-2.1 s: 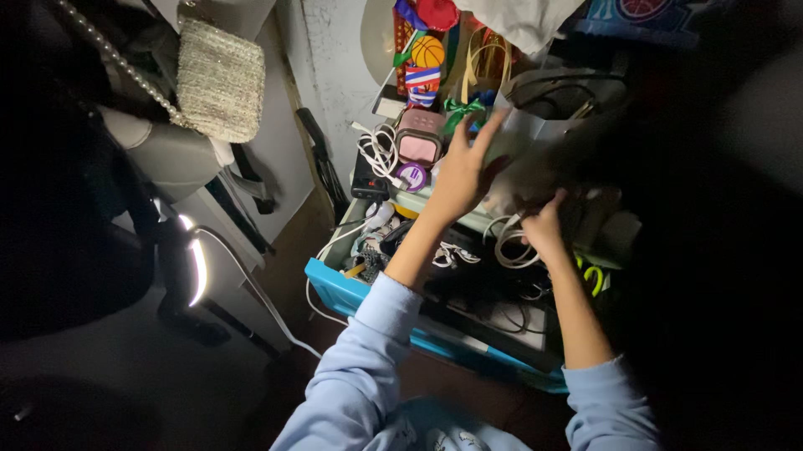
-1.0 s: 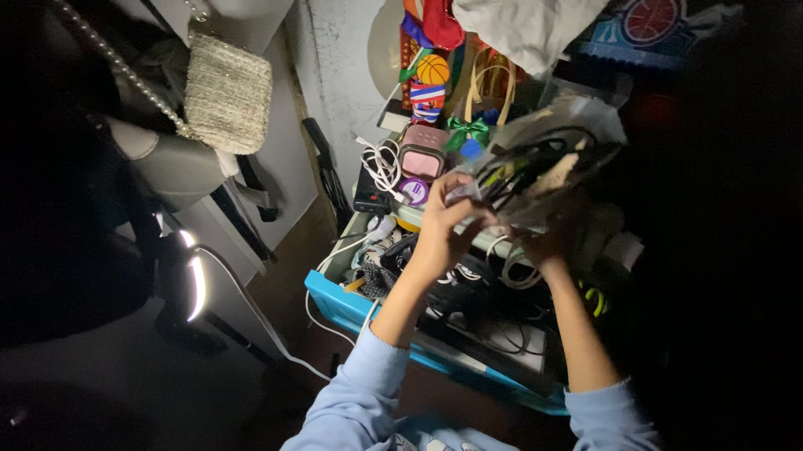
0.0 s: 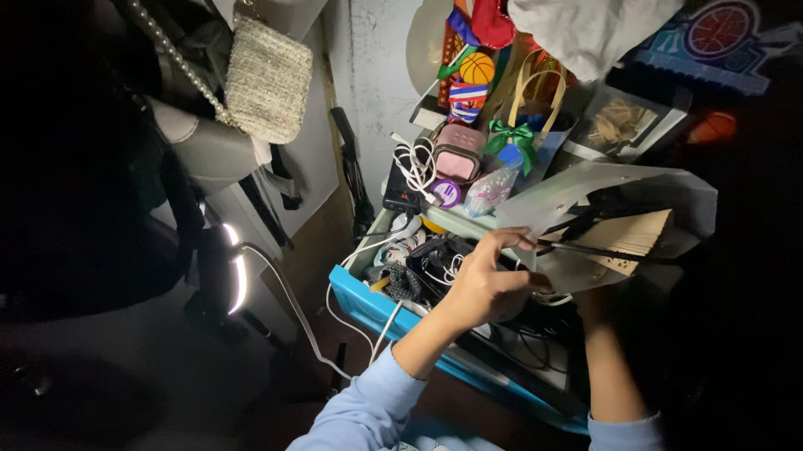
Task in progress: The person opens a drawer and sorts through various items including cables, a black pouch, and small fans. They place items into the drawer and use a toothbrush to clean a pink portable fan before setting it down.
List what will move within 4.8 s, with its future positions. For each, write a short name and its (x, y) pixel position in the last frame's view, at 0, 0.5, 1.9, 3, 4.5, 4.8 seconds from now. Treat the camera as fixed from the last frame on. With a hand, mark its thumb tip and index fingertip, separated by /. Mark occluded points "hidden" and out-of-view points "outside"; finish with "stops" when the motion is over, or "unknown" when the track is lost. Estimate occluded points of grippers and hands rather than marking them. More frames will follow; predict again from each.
translucent plastic bag with headbands: (609, 228) (633, 217) (608, 185) stops
coiled white USB cable: (552, 293) (557, 293) (572, 293) (452, 253) (489, 282) (493, 286)
left hand: (531, 293)/(539, 283) (554, 261)/(557, 253) (539, 291)/(523, 244) (416, 237)/(432, 246) (465, 262)/(485, 264) (469, 264)/(488, 266)
right hand: (546, 246)/(552, 233) (543, 241)/(548, 231) (599, 247)/(600, 245) (530, 269)/(528, 260) (514, 278)/(509, 256) (499, 302)/(517, 257)

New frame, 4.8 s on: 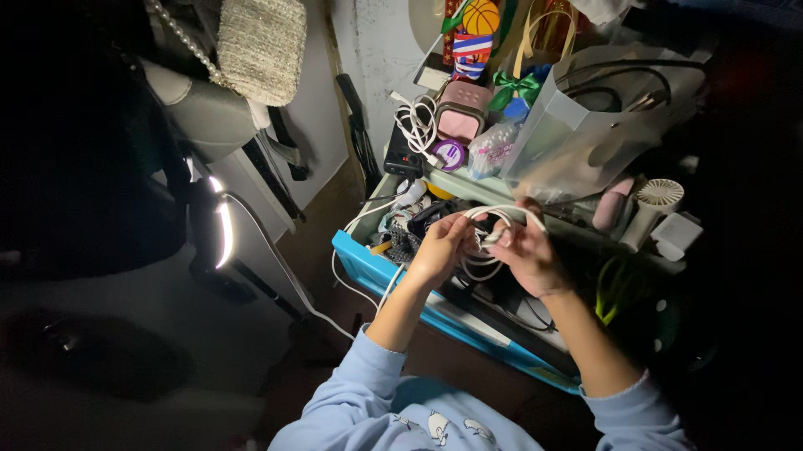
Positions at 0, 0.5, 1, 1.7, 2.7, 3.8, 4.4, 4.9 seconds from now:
coiled white USB cable: (489, 236) (478, 232) (458, 222) (471, 240) (513, 225) (491, 251) (498, 242) (503, 240)
black pouch: (501, 264) (501, 264) (501, 264) (501, 264) hidden (464, 232) (479, 238) (484, 246)
left hand: (466, 216)/(485, 217) (458, 214)/(474, 208) (426, 202)/(445, 190) (462, 215)/(488, 203) (523, 216)/(522, 198) (424, 222)/(448, 205) (440, 251)/(469, 215) (440, 267)/(471, 240)
right hand: (494, 249)/(512, 205) (505, 227)/(512, 220) (536, 209)/(542, 201) (506, 230)/(494, 209) (512, 229)/(514, 205) (524, 255)/(498, 237) (520, 244)/(496, 215) (529, 242)/(507, 218)

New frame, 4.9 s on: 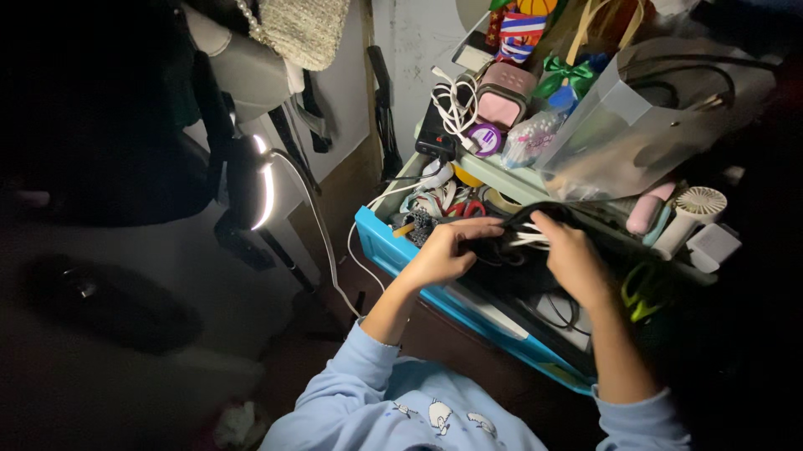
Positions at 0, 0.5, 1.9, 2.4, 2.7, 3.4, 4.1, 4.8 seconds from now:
coiled white USB cable: (529, 236) (524, 234) (509, 251) (512, 251) (511, 248) (506, 237) hidden hidden
black pouch: (521, 241) (515, 235) (521, 235) (522, 237) (521, 238) (491, 238) (499, 246) (542, 202)
left hand: (464, 257)/(500, 232) (461, 254)/(496, 225) (459, 248)/(490, 219) (458, 249)/(489, 222) (456, 248)/(487, 222) (434, 226)/(453, 201) (461, 227)/(455, 213) (404, 223)/(407, 204)
right hand: (557, 240)/(537, 213) (548, 238)/(530, 211) (515, 260)/(503, 227) (495, 273)/(502, 229) (495, 265)/(501, 230) (505, 248)/(508, 225) (514, 262)/(503, 214) (572, 214)/(580, 202)

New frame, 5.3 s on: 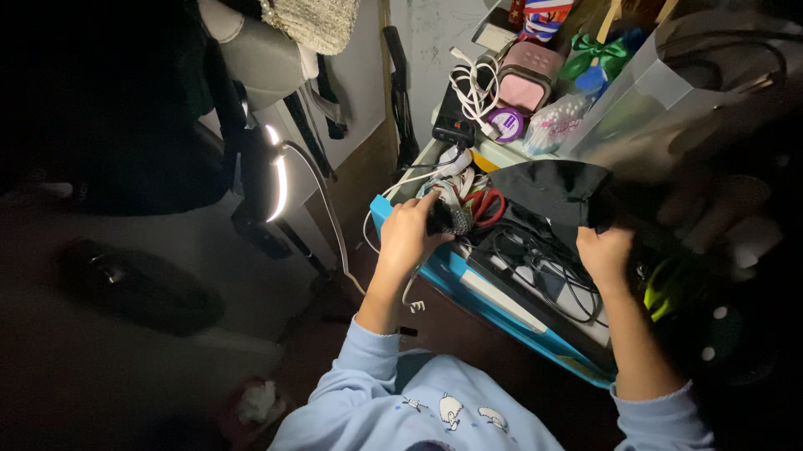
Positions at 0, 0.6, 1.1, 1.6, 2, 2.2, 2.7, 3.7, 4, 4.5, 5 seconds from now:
black pouch: (555, 198) (563, 194) (526, 228) (534, 244) (543, 260) (539, 252) (527, 237) (540, 234) (524, 233) stops
black-and-white braided cable bundle: (445, 215) (437, 198) (436, 187) (555, 244) (640, 200) (646, 202) (535, 231) (551, 240) stops
left hand: (450, 242)/(437, 191) (436, 212)/(423, 182) (440, 202)/(425, 171) (536, 267)/(536, 207) (498, 232)/(501, 217) (487, 234)/(504, 203) (480, 231)/(513, 189) (433, 202)/(445, 180) (419, 203)/(431, 193) (424, 208)/(428, 214) (423, 206)/(430, 211)
right hand: (587, 222)/(591, 208) (588, 212)/(597, 199) (553, 246)/(540, 214) (526, 253)/(544, 201) (588, 199)/(624, 169) (595, 198)/(629, 168) (546, 235)/(519, 208) (563, 260)/(564, 217) (516, 184)/(509, 178) (487, 187)/(463, 169) (486, 182)/(476, 173)

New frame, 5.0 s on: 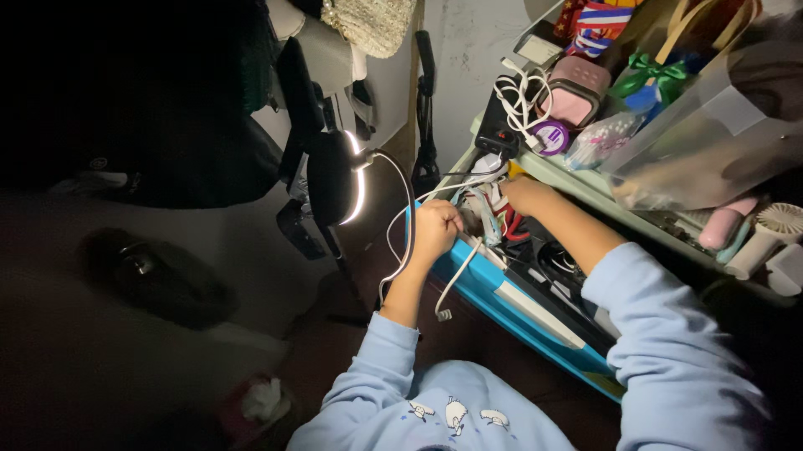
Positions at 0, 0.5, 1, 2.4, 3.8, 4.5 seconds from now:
black pouch: (552, 257) (552, 257) (552, 257) (596, 256) (582, 250) (582, 250)
small thin white cable: hidden (495, 209) (507, 215) hidden (578, 250) (578, 250)
left hand: (452, 220)/(458, 226) (451, 219)/(459, 224) (453, 220)/(460, 225) (538, 243)/(558, 227) (429, 184)/(434, 181) (428, 187)/(432, 185)
right hand: (512, 198)/(501, 188) (517, 234)/(501, 227) (517, 204)/(509, 202) (569, 256)/(567, 256) (485, 212)/(483, 211) (475, 224)/(465, 224)

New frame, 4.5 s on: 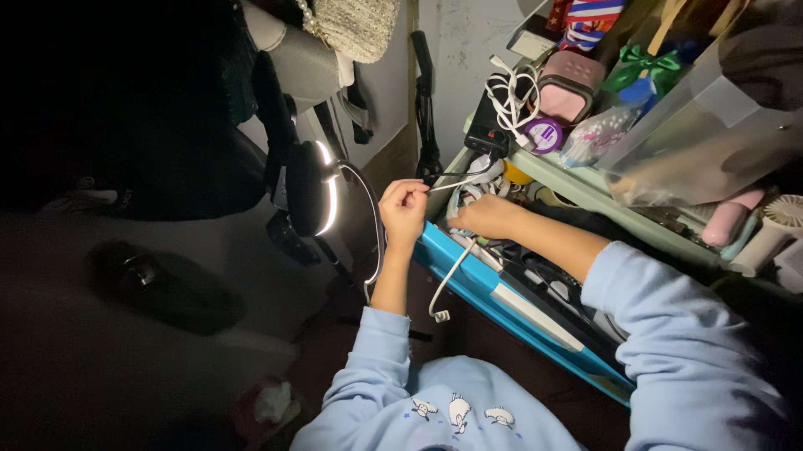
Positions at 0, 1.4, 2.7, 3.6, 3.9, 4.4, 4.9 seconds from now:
black pouch: (562, 238) (562, 238) (588, 248) (568, 240) (573, 259) (561, 244) (561, 244)
long white power cord: (432, 189) (429, 184) (422, 189) (422, 189) (422, 189) (451, 182) (430, 183)
light blue and white cable bundle: (467, 223) (503, 205) (543, 215) hidden hidden hidden hidden
left hand: (419, 189)/(423, 187) (417, 184)/(420, 183) (527, 239)/(535, 219) (540, 254)/(543, 249) (532, 262)/(555, 246) (451, 197)/(459, 190) (413, 174)/(414, 164)
right hand: (470, 224)/(461, 224) (519, 203)/(492, 198) (551, 218)/(552, 224) (571, 233)/(568, 235) (570, 238)/(564, 230) (506, 215)/(501, 206) (453, 229)/(460, 209)

